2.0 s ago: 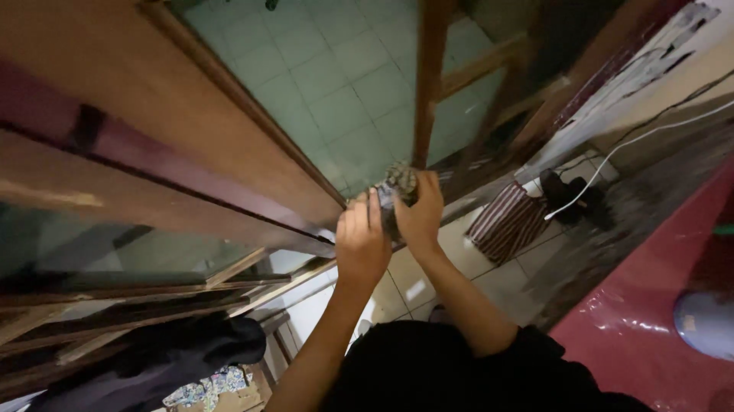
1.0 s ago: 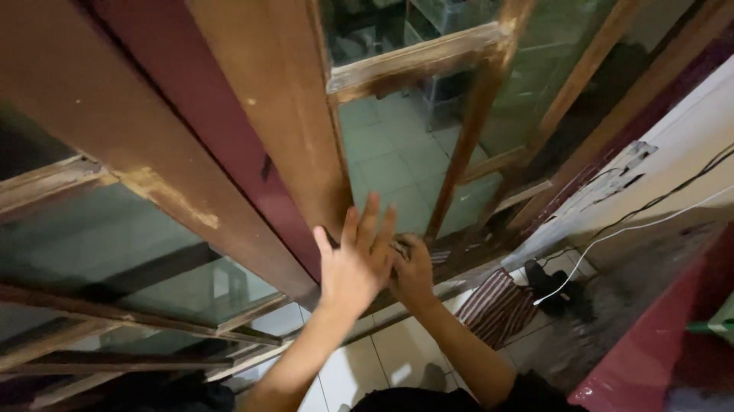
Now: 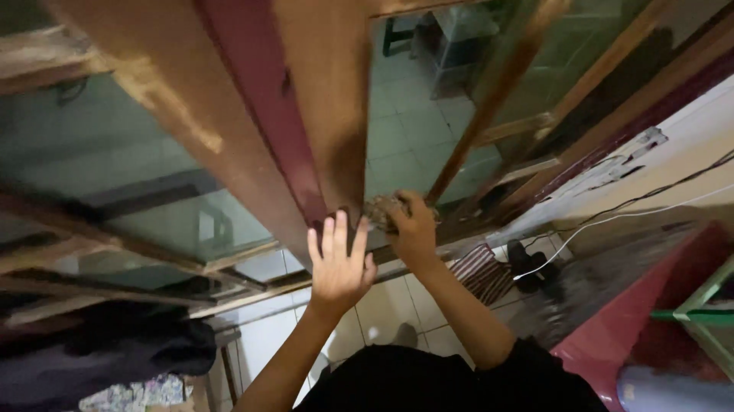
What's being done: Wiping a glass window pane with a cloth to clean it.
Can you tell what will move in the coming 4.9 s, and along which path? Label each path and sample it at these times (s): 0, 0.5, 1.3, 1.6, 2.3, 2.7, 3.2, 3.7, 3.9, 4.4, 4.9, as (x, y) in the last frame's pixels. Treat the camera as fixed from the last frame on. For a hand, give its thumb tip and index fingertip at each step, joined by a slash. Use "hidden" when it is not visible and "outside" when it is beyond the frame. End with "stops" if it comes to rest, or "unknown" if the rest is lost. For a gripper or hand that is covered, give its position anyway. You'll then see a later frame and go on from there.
grey checked cleaning cloth: (387, 212) (458, 219) (416, 196) (350, 218) (345, 204) (288, 237) (201, 258) (226, 250) (254, 250) (274, 244) (388, 188)
left hand: (368, 255)/(362, 220) (346, 257)/(329, 225) (348, 262)/(337, 231) (305, 228)/(282, 194) (245, 230)/(248, 203) (212, 274)/(184, 244) (199, 287)/(165, 260) (177, 291)/(146, 265) (209, 291)/(180, 262) (272, 283)/(269, 256) (334, 212)/(332, 176)
right hand: (396, 225)/(388, 198) (460, 217)/(475, 200) (395, 210)/(403, 201) (343, 227)/(333, 217) (338, 223)/(332, 205) (283, 248)/(270, 236) (204, 261)/(208, 244) (228, 245)/(240, 240) (250, 245)/(261, 243) (289, 241)/(290, 235) (357, 194)/(360, 173)

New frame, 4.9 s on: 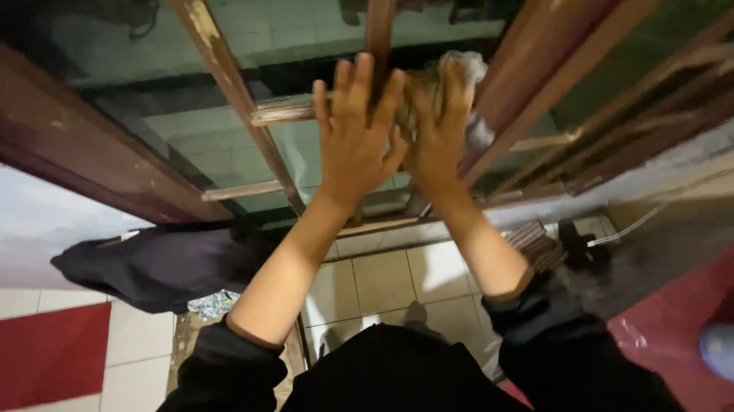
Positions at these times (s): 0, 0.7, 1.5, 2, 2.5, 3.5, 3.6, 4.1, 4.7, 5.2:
grey checked cleaning cloth: (445, 101) (425, 83) (402, 45) (362, 171) (364, 189) (397, 170) (436, 155) (400, 93) (520, 10) (509, 7)
left hand: (391, 124)/(394, 77) (384, 136)/(372, 98) (359, 143)/(345, 93) (352, 206)/(350, 176) (339, 214)/(327, 181) (313, 215)/(296, 185) (306, 218)/(289, 186) (296, 232)/(277, 204) (428, 66)/outside (423, 25)/outside
right hand: (412, 110)/(419, 83) (403, 96)/(395, 74) (397, 74)/(386, 21) (380, 185)/(370, 161) (376, 180)/(389, 157) (388, 163)/(413, 146) (427, 145)/(463, 135) (408, 104)/(425, 93) (469, 40)/outside (469, 25)/outside

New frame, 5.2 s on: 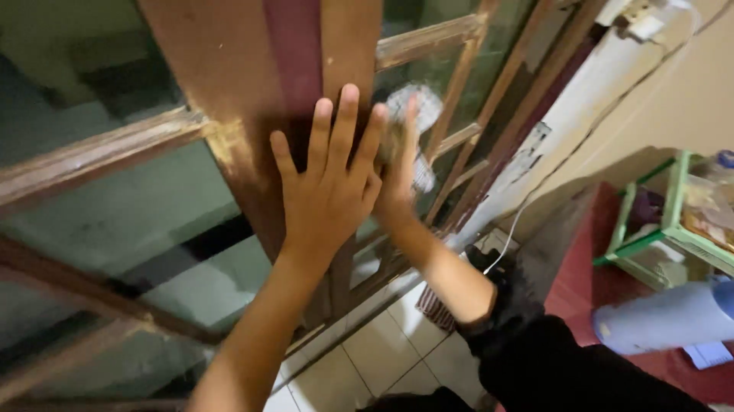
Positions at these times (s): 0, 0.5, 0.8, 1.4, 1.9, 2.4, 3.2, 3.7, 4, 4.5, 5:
grey checked cleaning cloth: (411, 126) (392, 172) (408, 112) (377, 169) (389, 198) (407, 202) (401, 207) (389, 232) (389, 236) (399, 207) (391, 179)
left hand: (357, 157)/(374, 108) (363, 156)/(366, 115) (345, 159)/(355, 119) (348, 191)/(347, 183) (358, 219)/(365, 186) (367, 236)/(374, 206) (366, 240)/(370, 213) (369, 232)/(372, 208) (368, 235)/(372, 211) (365, 235)/(375, 206) (366, 230)/(368, 212)
right hand: (384, 142)/(416, 102) (358, 185)/(367, 150) (394, 141)/(392, 95) (372, 178)/(380, 142) (367, 225)/(372, 189) (387, 224)/(397, 205) (392, 220)/(401, 200) (377, 241)/(392, 214) (378, 237)/(391, 211) (384, 226)/(388, 202) (390, 196)/(397, 170)

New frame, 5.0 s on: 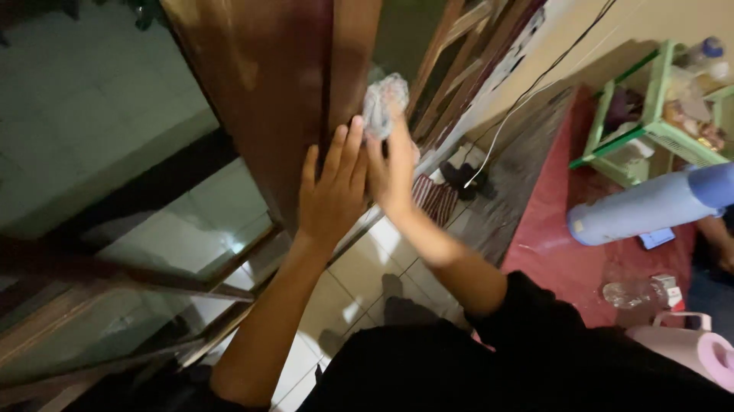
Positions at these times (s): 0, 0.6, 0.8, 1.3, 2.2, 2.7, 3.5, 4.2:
grey checked cleaning cloth: (387, 105) (405, 90) (410, 105) (424, 90) (426, 63) (366, 139) (341, 166) (332, 210)
left hand: (361, 166)/(362, 144) (390, 131)/(390, 118) (390, 132)/(392, 117) (382, 129)/(398, 88) (360, 172)/(365, 133) (333, 211)/(323, 188) (316, 233)/(314, 212) (311, 248)/(300, 218)
right hand: (386, 125)/(394, 94) (401, 103)/(418, 68) (392, 122)/(415, 82) (397, 108)/(417, 73) (428, 72)/(451, 16) (361, 151)/(379, 120) (337, 174)/(347, 153) (330, 223)/(328, 221)

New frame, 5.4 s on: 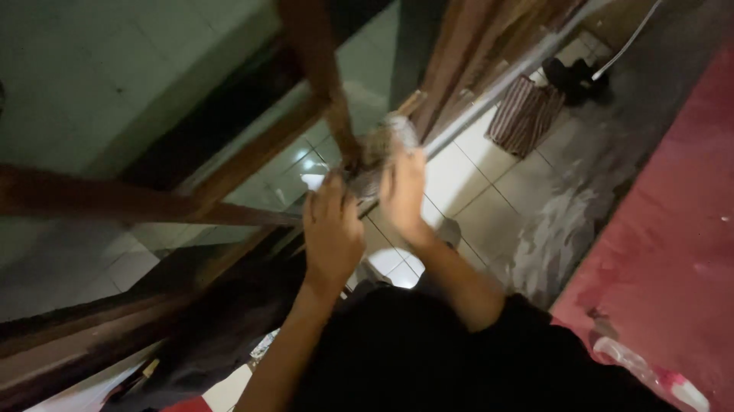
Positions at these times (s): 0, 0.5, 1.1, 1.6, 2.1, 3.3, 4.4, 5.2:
grey checked cleaning cloth: (384, 147) (396, 146) (409, 142) (399, 149) (413, 149) (397, 163) (401, 131) (401, 156)
left hand: (351, 212)/(347, 189) (360, 216)/(352, 179) (385, 203)/(374, 160) (385, 202)/(372, 160) (386, 205)/(375, 166) (383, 205)/(375, 170) (381, 207)/(372, 175) (382, 221)/(375, 189)
right hand: (394, 163)/(396, 128) (408, 144)/(416, 123) (424, 124)/(434, 115) (421, 137)/(426, 134) (430, 133)/(435, 130) (419, 139)/(424, 138) (413, 132)/(425, 117) (396, 155)/(403, 133)

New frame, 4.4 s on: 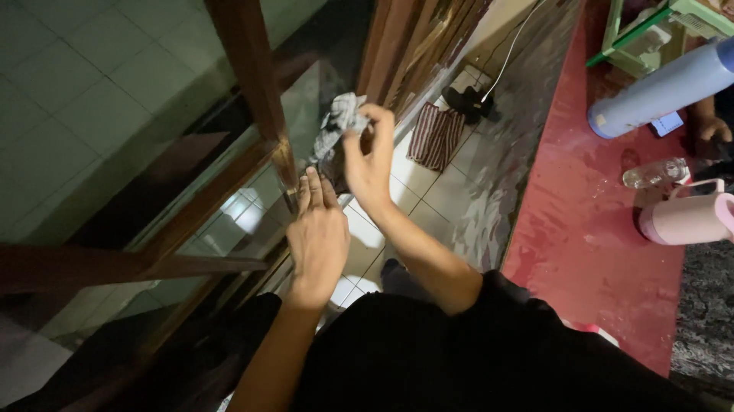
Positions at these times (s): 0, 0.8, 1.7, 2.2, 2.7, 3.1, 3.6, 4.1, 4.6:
grey checked cleaning cloth: (339, 132) (343, 156) (377, 81) (369, 93) (340, 116) (354, 123) (358, 122) (364, 117) (362, 137)
left hand: (332, 208)/(318, 178) (335, 219)/(324, 188) (362, 204)/(345, 176) (372, 166)/(347, 124) (357, 172)/(319, 142) (360, 170)/(319, 143) (359, 167)/(331, 149) (323, 205)/(299, 180) (321, 207)/(290, 180)
right hand: (350, 132)/(359, 117) (338, 156)/(341, 134) (379, 93)/(391, 74) (371, 91)/(378, 78) (361, 106)/(362, 91) (363, 98)/(355, 82) (371, 103)/(365, 92) (375, 92)/(375, 77) (371, 114)/(368, 102)

